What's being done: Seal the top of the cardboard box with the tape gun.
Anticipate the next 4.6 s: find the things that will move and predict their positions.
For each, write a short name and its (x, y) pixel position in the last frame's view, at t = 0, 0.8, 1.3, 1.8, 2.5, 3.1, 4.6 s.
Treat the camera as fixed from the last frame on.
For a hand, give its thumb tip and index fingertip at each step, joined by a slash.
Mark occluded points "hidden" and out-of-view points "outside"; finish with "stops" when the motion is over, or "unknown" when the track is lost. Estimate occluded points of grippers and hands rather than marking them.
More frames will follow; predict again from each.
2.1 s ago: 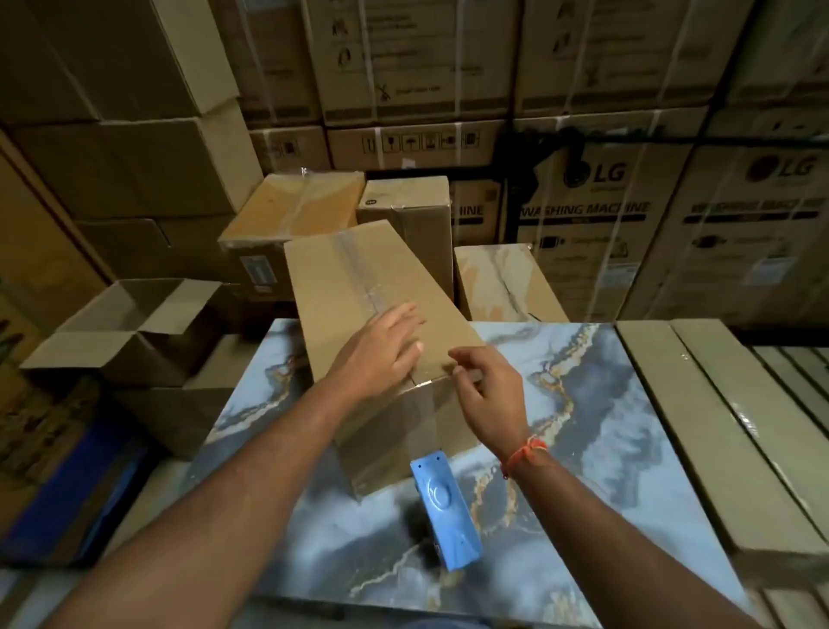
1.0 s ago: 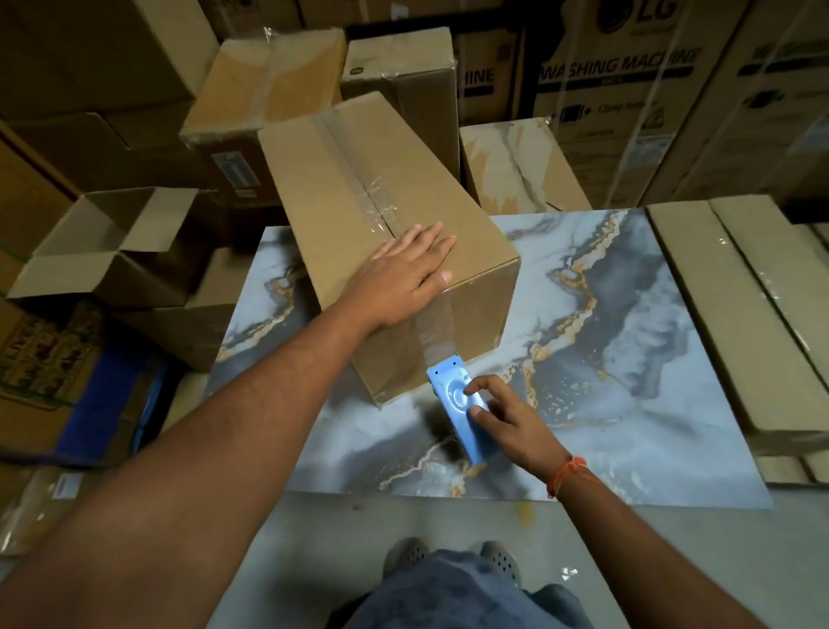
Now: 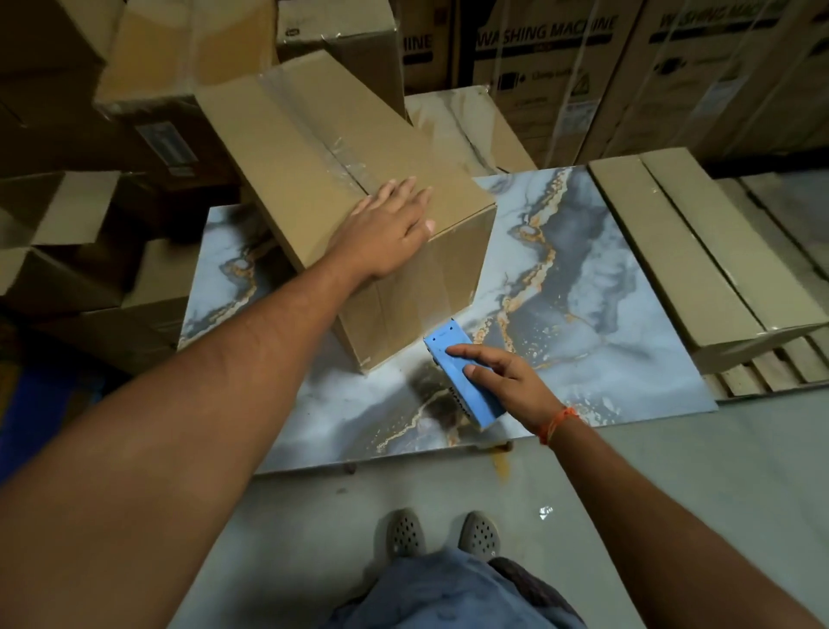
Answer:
blue tape gun with clear tape roll: (464, 376) (480, 375) (478, 376) (486, 386) (464, 361) (452, 349) (530, 338)
right hand: (468, 368)/(452, 352) (472, 362)/(455, 346) (472, 370)/(454, 352) (481, 383)/(463, 364) (452, 342)/(431, 330) (425, 319)/(423, 320) (478, 362)/(491, 333)

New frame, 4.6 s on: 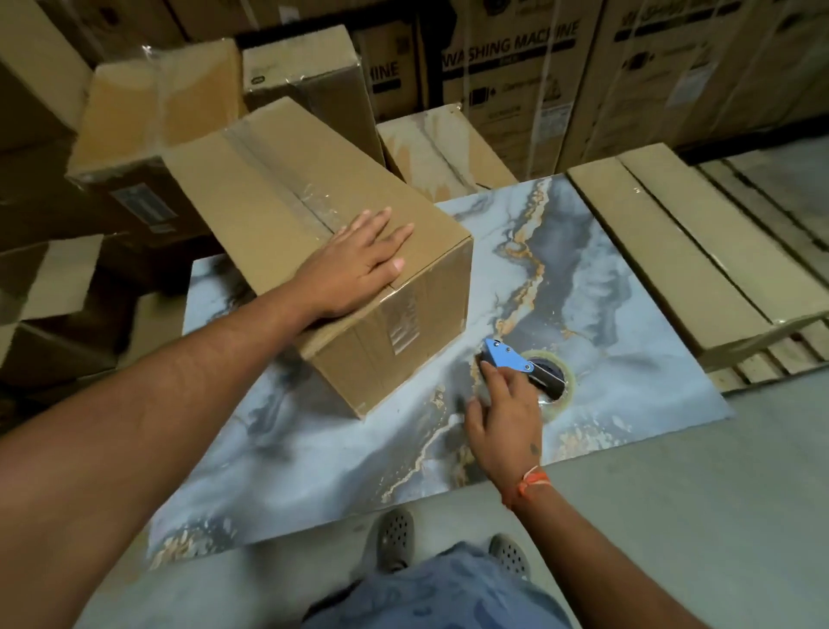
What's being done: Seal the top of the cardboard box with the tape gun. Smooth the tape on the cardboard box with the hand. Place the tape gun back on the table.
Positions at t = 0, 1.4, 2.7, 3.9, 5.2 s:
blue tape gun with clear tape roll: (525, 372) (507, 383) (555, 341) (569, 342) (548, 356)
left hand: (400, 258)/(410, 221) (396, 264)/(408, 223) (502, 371)/(504, 363) (549, 368)/(517, 325) (519, 391)/(498, 347)
right hand: (475, 400)/(486, 365) (371, 342)/(414, 323) (532, 381)/(519, 355) (573, 330)/(566, 326) (537, 352)/(509, 320)

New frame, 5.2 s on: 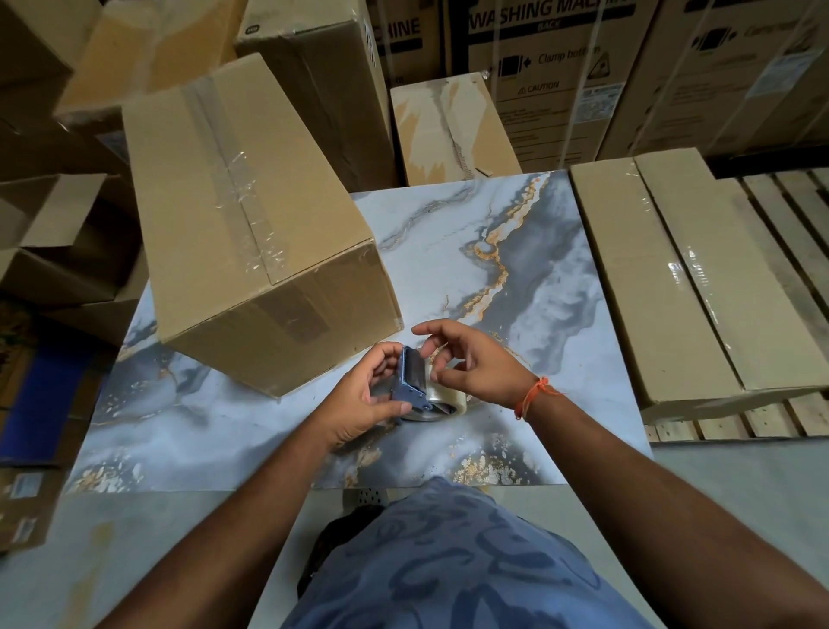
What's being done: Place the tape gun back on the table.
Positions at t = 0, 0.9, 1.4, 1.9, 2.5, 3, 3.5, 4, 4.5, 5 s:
blue tape gun with clear tape roll: (420, 385) (426, 384) (434, 387) (432, 386) (427, 382) (427, 378) (440, 374) (479, 376) (517, 384) (507, 394)
left hand: (411, 409)/(406, 357) (418, 409)/(417, 356) (447, 410)/(435, 357) (444, 409)/(427, 353) (435, 402)/(426, 353) (436, 397)/(430, 347) (446, 395)/(440, 347) (483, 401)/(476, 354) (509, 401)/(509, 361) (548, 387)/(533, 365)
right hand: (440, 372)/(418, 333) (442, 381)/(450, 373) (481, 389)/(471, 382) (480, 384)/(475, 381) (478, 378)/(472, 372) (504, 372)/(500, 368) (546, 367)/(541, 360) (600, 374)/(594, 365) (614, 384)/(608, 374) (622, 390)/(618, 361)

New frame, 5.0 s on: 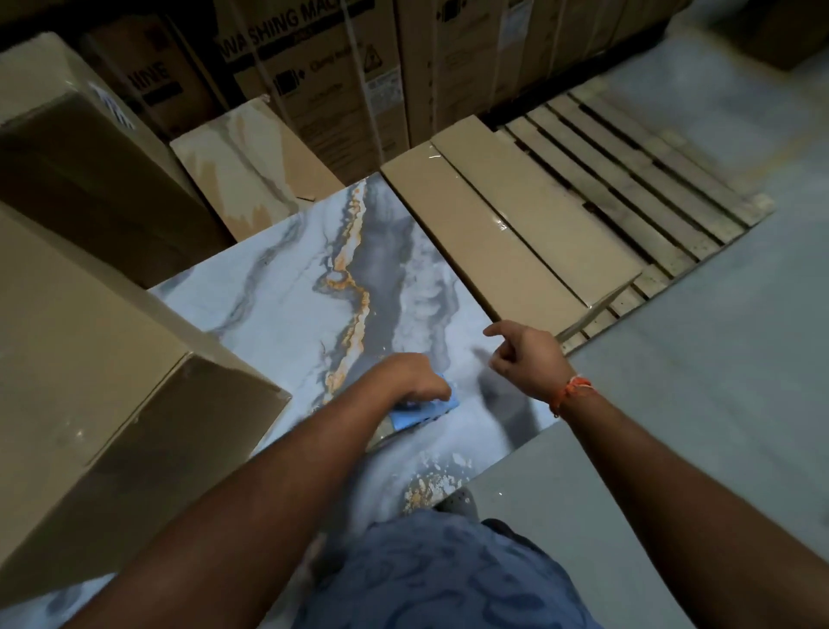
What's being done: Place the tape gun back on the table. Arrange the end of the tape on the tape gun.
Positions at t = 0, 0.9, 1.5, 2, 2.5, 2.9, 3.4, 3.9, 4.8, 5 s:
left hand: (443, 390)/(424, 371) (458, 363)/(459, 366) (459, 359)/(456, 366) (449, 367)/(457, 353) (441, 374)/(455, 358) (444, 371)/(457, 359) (449, 372)/(460, 361) (448, 374)/(451, 372) (431, 387)/(432, 385) (427, 392)/(433, 388)
right hand: (501, 361)/(488, 336) (481, 383)/(493, 373) (472, 386)/(488, 380) (475, 385)/(483, 384) (475, 385)/(479, 381) (475, 385)/(476, 379) (472, 385)/(476, 378) (463, 385)/(463, 380) (433, 400)/(427, 402) (439, 407)/(430, 403)

